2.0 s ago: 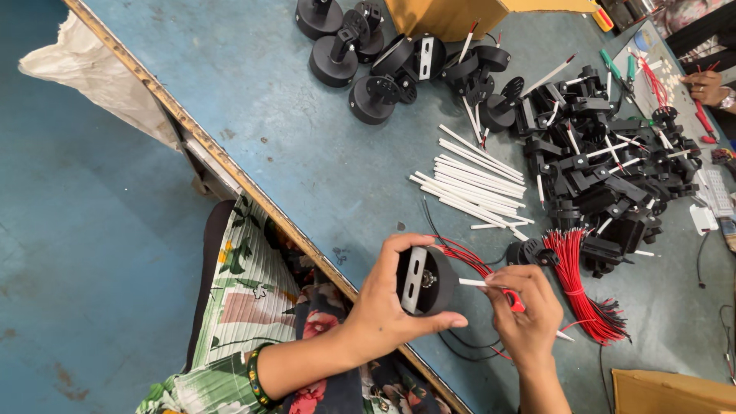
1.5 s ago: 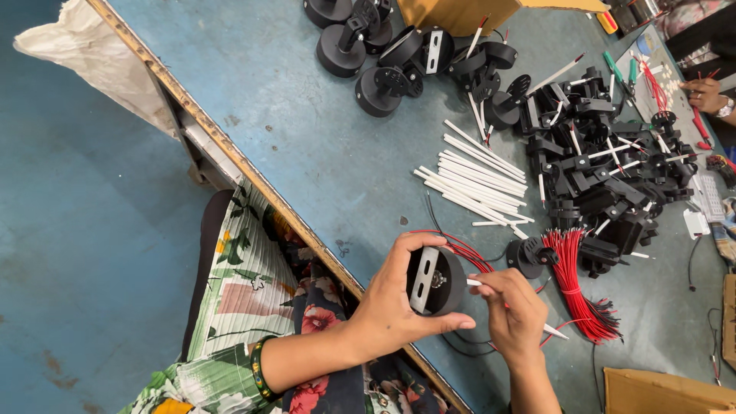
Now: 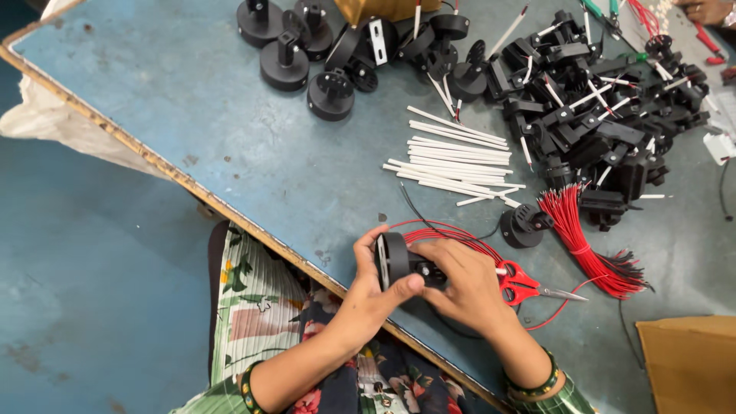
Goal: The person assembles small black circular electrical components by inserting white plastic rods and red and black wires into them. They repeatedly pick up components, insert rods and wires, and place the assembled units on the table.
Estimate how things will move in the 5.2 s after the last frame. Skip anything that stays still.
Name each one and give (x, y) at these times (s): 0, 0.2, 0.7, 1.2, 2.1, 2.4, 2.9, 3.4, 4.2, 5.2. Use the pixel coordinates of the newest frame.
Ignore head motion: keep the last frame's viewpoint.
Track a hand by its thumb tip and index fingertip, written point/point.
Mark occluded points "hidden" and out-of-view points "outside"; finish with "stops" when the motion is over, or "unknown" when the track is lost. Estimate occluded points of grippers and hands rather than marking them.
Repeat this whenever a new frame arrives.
black round lamp mount: (403, 262) (417, 261) (414, 276) (403, 285) (400, 263) (402, 259) (406, 256) (412, 251) (406, 255) (412, 266)
white sleeve with wires inside: (483, 271) hidden hidden hidden (441, 257) (439, 250) (435, 250) hidden hidden hidden
left hand: (416, 278)/(387, 228) (413, 308)/(377, 225) (405, 319)/(396, 266) (390, 318)/(383, 274) (404, 301)/(398, 260) (408, 296)/(400, 256) (407, 294)/(402, 252) (415, 290)/(397, 254) (405, 294)/(400, 262) (403, 305)/(403, 272)
right hand: (412, 289)/(419, 244) (426, 285)/(427, 246) (418, 300)/(418, 259) (414, 309)/(411, 268) (453, 265)/(443, 252) (447, 251)/(442, 247) (440, 251)/(436, 247) (440, 256)/(433, 237) (438, 268)/(428, 246) (444, 277)/(440, 270)

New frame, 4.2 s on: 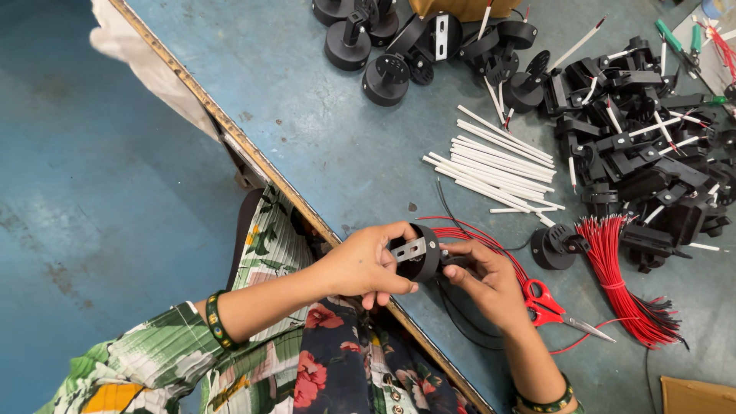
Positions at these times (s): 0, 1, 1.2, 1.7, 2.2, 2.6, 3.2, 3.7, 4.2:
black round lamp mount: (422, 253) (426, 265) (425, 264) (424, 257) (417, 257) (425, 260) (436, 257) (430, 268) (420, 282)
left hand: (413, 288)/(414, 258) (410, 299)/(416, 268) (408, 297)/(414, 266) (411, 294)/(414, 258) (405, 290)/(406, 256) (418, 288)/(412, 256) (415, 269)/(412, 249) (408, 276)/(396, 267) (403, 298)/(379, 295)
right hand: (451, 274)/(445, 250) (456, 284)/(454, 277) (454, 284)/(452, 278) (461, 270)/(456, 264) (450, 273)/(445, 262) (436, 283)/(439, 249) (449, 268)/(445, 257) (440, 275)/(443, 263) (432, 290)/(433, 274)

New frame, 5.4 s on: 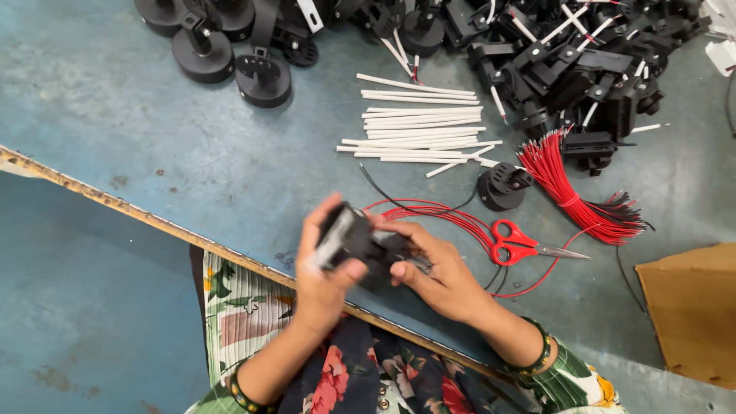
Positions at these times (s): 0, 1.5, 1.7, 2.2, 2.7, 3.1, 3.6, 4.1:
black round lamp mount: (354, 241) (317, 204) (314, 205) (311, 207) (309, 207) (349, 217) (360, 195) (392, 54)
white sleeve with wires inside: hidden (338, 220) (336, 220) (332, 223) (327, 221) (349, 221) (374, 215) (376, 101)
left hand: (357, 266)/(338, 197) (308, 217)/(309, 162) (319, 218)/(311, 163) (311, 215)/(304, 167) (303, 217)/(302, 169) (331, 220)/(343, 177) (345, 197)/(359, 165) (378, 217)/(383, 185)
right hand: (393, 265)/(387, 229) (393, 256)/(385, 259) (391, 257)/(380, 259) (392, 254)/(377, 231) (384, 257)/(370, 234) (383, 254)/(372, 243) (385, 212)/(377, 212) (409, 59)/(424, 34)

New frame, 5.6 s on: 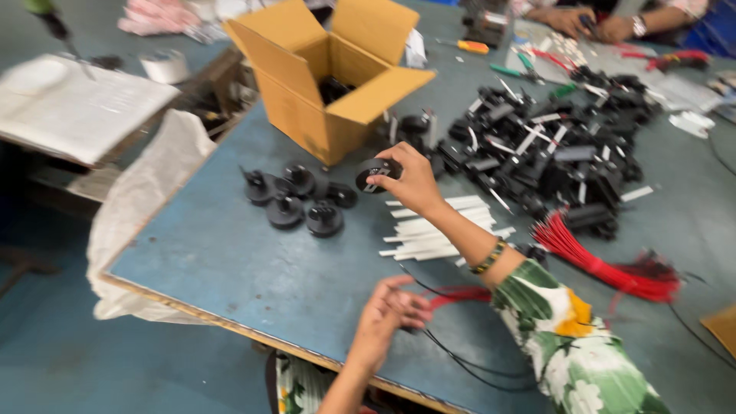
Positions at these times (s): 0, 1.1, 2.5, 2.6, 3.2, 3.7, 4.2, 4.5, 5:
black round lamp mount with metal bracket: (377, 175) (366, 285) stops
red and black wire pair: hidden (447, 297) (443, 298) (445, 298) (457, 306) (451, 310) (447, 314) stops
left hand: (400, 297)/(409, 278) (380, 314)/(360, 295) (414, 321)/(406, 310) (413, 321)/(405, 306) (428, 317)/(427, 308) (416, 313)/(412, 292) (417, 316)/(419, 302) (417, 316)/(420, 305) (431, 323)/(427, 316)
right hand: (368, 185)/(376, 162) (480, 310)/(478, 295) (450, 300)/(454, 293) (449, 301)/(453, 293) (467, 316)/(469, 307) (467, 317)/(466, 308) (465, 317)/(464, 309) (463, 317)/(461, 309) (457, 327)/(451, 315)

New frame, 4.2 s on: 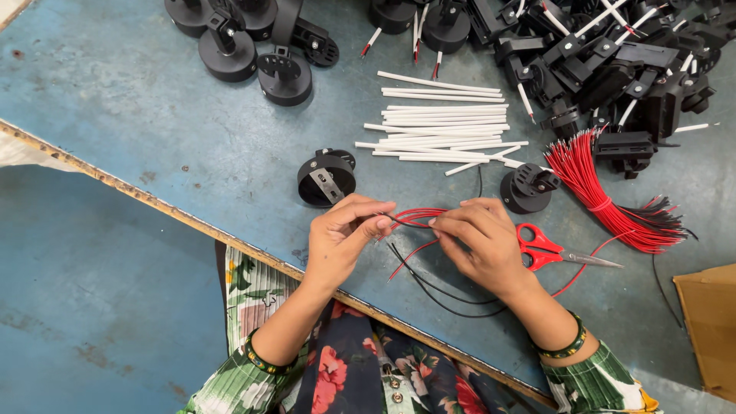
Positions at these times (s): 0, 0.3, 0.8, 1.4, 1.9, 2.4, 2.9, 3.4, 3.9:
red and black wire pair: (416, 225) (415, 224) (414, 230) (355, 242) (460, 282) (447, 261) (441, 248) (450, 258) (441, 261)
left hand: (383, 221)/(389, 206) (383, 221)/(389, 209) (396, 233)/(394, 226) (227, 237)/(215, 236) (432, 281)/(437, 278) (417, 257)/(420, 232) (389, 234)/(393, 223) (399, 241)/(399, 226) (404, 245)/(395, 212)
right hand: (435, 231)/(437, 224) (434, 231)/(434, 223) (424, 241)/(421, 228) (491, 203)/(482, 184) (478, 290)/(441, 265) (450, 267)/(430, 256) (479, 229)/(450, 212) (445, 268)/(449, 249) (446, 269)/(440, 258)

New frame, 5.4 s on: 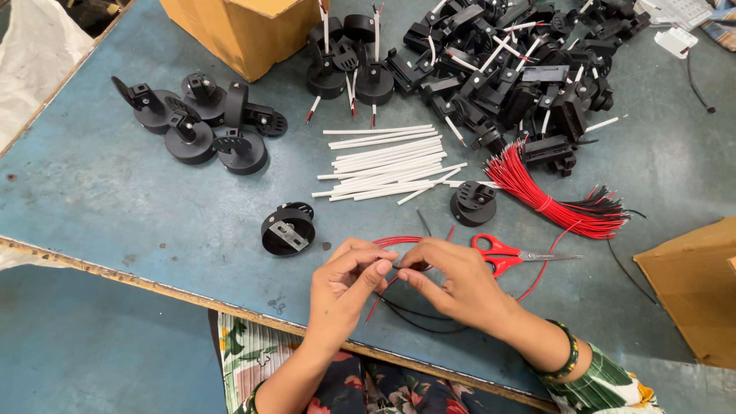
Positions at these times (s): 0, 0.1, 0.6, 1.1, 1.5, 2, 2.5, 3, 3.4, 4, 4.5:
red and black wire pair: (408, 267) (405, 272) (395, 255) (410, 269) (408, 235) (505, 205) (431, 249) (428, 259) (421, 261) stops
white plastic sleeve: hidden hidden hidden hidden hidden hidden (308, 177) (304, 190) (298, 194) stops
left hand: (384, 265)/(392, 256) (377, 263)/(387, 257) (306, 246)/(314, 239) (372, 257)/(378, 252) (341, 183)/(338, 162) (340, 170)/(343, 162) (323, 201)/(331, 184) (322, 204)/(328, 197) (319, 208)/(324, 200) (319, 212)/(325, 208) (320, 215)/(324, 210)
right hand: (404, 278)/(407, 268) (401, 280)/(403, 271) (445, 235)/(437, 234) (404, 274)/(396, 258) (416, 240)/(407, 239) (506, 220)/(500, 214) (438, 257)/(437, 248) (438, 265)/(438, 256) (434, 268)/(434, 260) stops

